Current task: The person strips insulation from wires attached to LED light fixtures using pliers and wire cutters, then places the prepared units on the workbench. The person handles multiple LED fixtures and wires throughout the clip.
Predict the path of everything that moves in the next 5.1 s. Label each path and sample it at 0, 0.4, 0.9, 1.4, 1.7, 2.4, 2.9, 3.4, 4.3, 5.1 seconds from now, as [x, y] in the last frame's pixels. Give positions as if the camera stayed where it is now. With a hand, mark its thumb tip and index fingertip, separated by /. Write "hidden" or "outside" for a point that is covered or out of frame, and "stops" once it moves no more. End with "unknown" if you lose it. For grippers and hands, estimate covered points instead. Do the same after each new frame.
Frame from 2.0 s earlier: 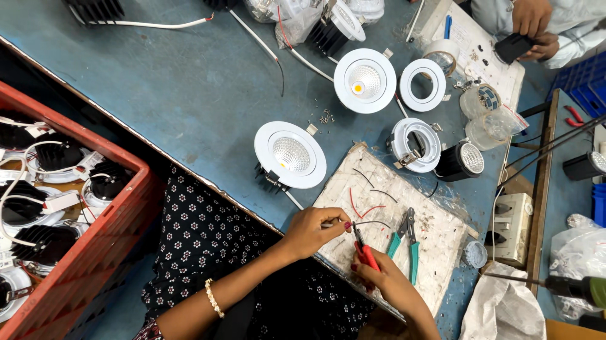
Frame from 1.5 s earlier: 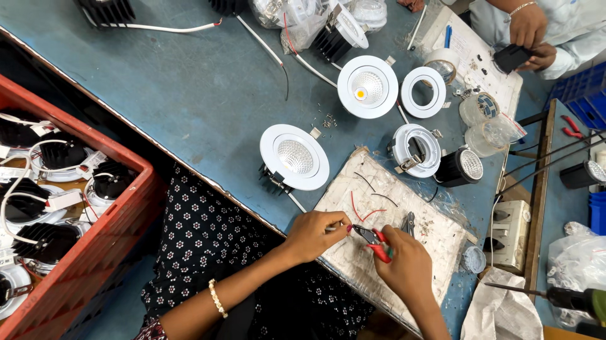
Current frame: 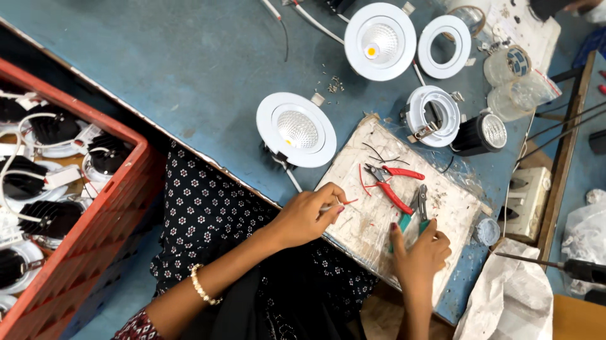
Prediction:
green-handled wire stripper: [415, 215] [432, 235] [357, 279] [356, 275] [358, 270] [354, 269] [353, 267] [354, 266] [355, 269] [362, 267]
white LED downlight with black heatsink and cable: [295, 131] [288, 140] [288, 141] [291, 143] stops
left hand: [341, 210]/[340, 201] [343, 225]/[344, 218] [340, 220]/[346, 215] [342, 221]/[347, 218] [343, 221]/[347, 218] [343, 226]/[342, 224] [346, 226]/[342, 223] [345, 229]/[343, 225] [337, 231]/[347, 227] [337, 231]/[348, 225]
right hand: [394, 231]/[434, 222] [434, 244]/[431, 222] [354, 299]/[347, 245] [352, 284]/[341, 243] [354, 313]/[343, 234] [361, 269]/[341, 239] [350, 286]/[346, 242] [347, 283]/[352, 243] [347, 286]/[345, 244] [359, 269]/[344, 245]

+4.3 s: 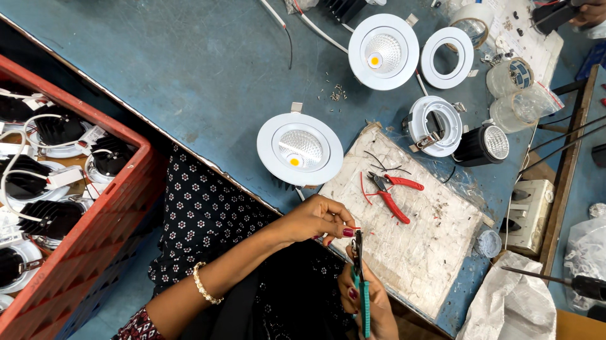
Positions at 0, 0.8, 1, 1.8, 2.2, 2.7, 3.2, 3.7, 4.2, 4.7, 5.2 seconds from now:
green-handled wire stripper: [360, 276] [369, 277] [372, 278] [360, 277] [359, 278] [365, 280] [364, 280] [366, 278] [419, 263] [403, 241] [400, 231]
white LED downlight with black heatsink and cable: [299, 150] [299, 149] [301, 149] [294, 146] [294, 146] [295, 144] [296, 145] [295, 144] [292, 143] [306, 140] [202, 61]
left hand: [341, 236]/[351, 232] [342, 236]/[352, 231] [344, 237]/[352, 232] [354, 234]/[357, 228] [354, 236]/[357, 230] [354, 235]/[354, 233] [354, 236]/[354, 232] [354, 235]/[357, 231] [352, 234]/[356, 229] [310, 176]/[273, 110] [227, 106]/[187, 71]
right hand: [349, 292]/[348, 250] [362, 275]/[348, 250] [367, 276]/[353, 256] [337, 303]/[366, 247] [369, 277]/[365, 251] [356, 295]/[365, 255] [353, 291]/[365, 253] [372, 283]/[363, 258] [407, 272]/[434, 247] [398, 250]/[419, 236] [401, 238]/[414, 231]

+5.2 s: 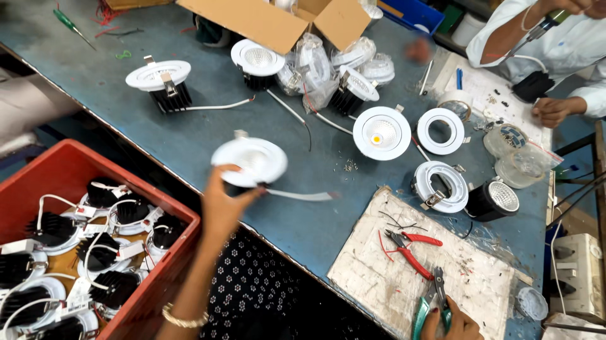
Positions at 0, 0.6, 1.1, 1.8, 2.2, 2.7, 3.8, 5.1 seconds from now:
white LED downlight with black heatsink and cable: [249, 164] [188, 109] [198, 125] stops
white LED downlight with black heatsink and cable: [258, 62] [258, 62] [258, 62] [298, 90] [346, 168] [393, 220] [397, 214] [373, 219]
left hand: [265, 192]/[239, 171] [210, 134]/[192, 95] [292, 111]/[304, 95] [324, 143]/[326, 140] [354, 217]/[358, 213] [398, 309]/[397, 304] [393, 324]/[390, 314] [387, 300]/[392, 310]
right hand: [436, 310]/[449, 302] [437, 310]/[449, 302] [434, 310]/[446, 300] [438, 314]/[450, 302] [444, 319]/[456, 306] [425, 322]/[417, 306] [404, 326]/outside [416, 270]/[428, 237]

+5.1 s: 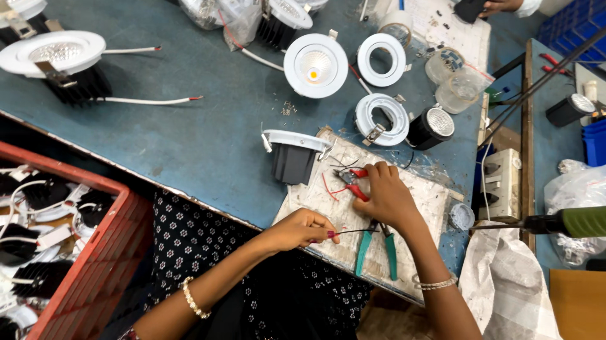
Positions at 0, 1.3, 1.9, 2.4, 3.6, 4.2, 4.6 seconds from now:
red-handled wire cutters: [356, 181] [345, 281] [343, 278] [343, 275] [385, 197] [347, 170] [347, 170]
left hand: [330, 236]/[335, 244] [329, 240]/[326, 250] [328, 239]/[325, 250] [328, 241]/[329, 249] [327, 220]/[336, 226] [324, 227]/[333, 224] [326, 232]/[327, 234]
right hand: [358, 202]/[369, 169] [339, 290]/[332, 291] [339, 286]/[332, 289] [340, 285]/[330, 287] [373, 202]/[382, 201] [349, 214]/[346, 205] [343, 232]/[342, 229]

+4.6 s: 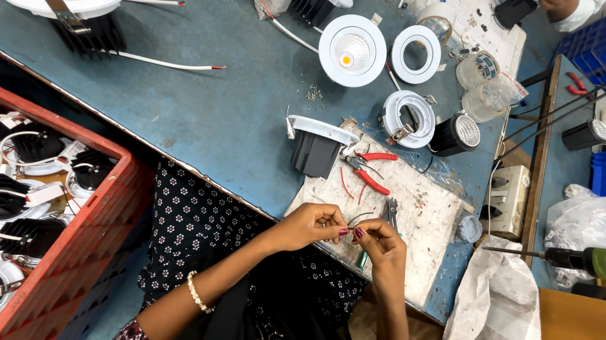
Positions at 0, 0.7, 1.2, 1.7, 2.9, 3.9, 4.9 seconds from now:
green-handled wire stripper: [384, 223] [389, 222] [384, 264] [364, 262] [348, 270] [348, 268] [392, 273]
right hand: [359, 233]/[357, 229] [368, 236]/[409, 227] [393, 259]/[378, 237] [366, 271]/[353, 234] [332, 275]/[342, 237] [338, 274]/[341, 241] [357, 287]/[383, 241]

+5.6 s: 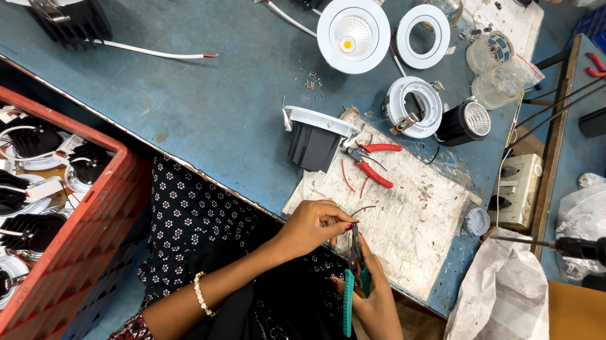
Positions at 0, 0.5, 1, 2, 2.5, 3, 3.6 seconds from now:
green-handled wire stripper: [355, 272] [360, 276] [363, 275] [362, 276] [369, 274] [412, 274] [419, 264]
left hand: [348, 227]/[354, 224] [347, 230]/[349, 229] [347, 232]/[347, 232] [343, 233]/[349, 234] [345, 231]/[351, 229] [345, 235]/[350, 233] [344, 239]/[350, 237]
right hand: [332, 285]/[359, 237] [369, 262]/[361, 244] [353, 279]/[355, 247] [356, 293]/[357, 250] [364, 269]/[363, 245] [395, 257]/[399, 235] [406, 238]/[405, 235]

